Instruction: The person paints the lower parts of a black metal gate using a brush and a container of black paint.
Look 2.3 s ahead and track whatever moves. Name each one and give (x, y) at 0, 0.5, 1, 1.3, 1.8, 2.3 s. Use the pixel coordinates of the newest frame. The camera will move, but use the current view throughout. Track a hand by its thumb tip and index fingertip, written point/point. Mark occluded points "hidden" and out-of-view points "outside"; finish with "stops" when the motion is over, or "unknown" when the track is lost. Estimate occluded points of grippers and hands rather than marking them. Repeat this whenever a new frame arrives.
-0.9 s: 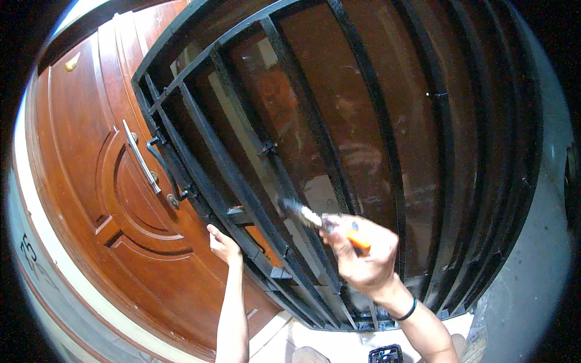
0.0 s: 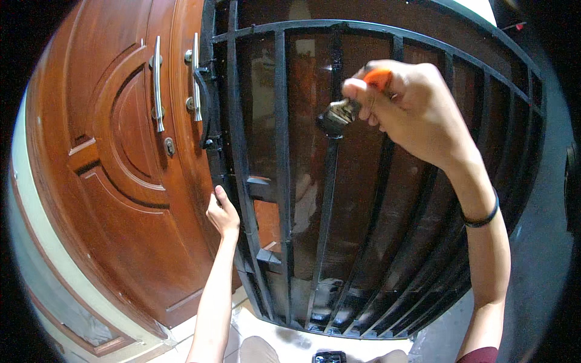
paintbrush with orange handle: (352, 102) (343, 162) (331, 198) (349, 215) (378, 187) (392, 181)
left hand: (220, 186)/(225, 193) (222, 186)/(225, 191) (223, 185)/(225, 190) (221, 186)/(226, 193) (213, 184)/(213, 184) (209, 184)/(205, 183)
right hand: (354, 82)/(370, 91) (349, 181)/(350, 167) (335, 229)/(335, 209) (346, 247)/(352, 230) (377, 210)/(377, 201) (395, 191)/(388, 187)

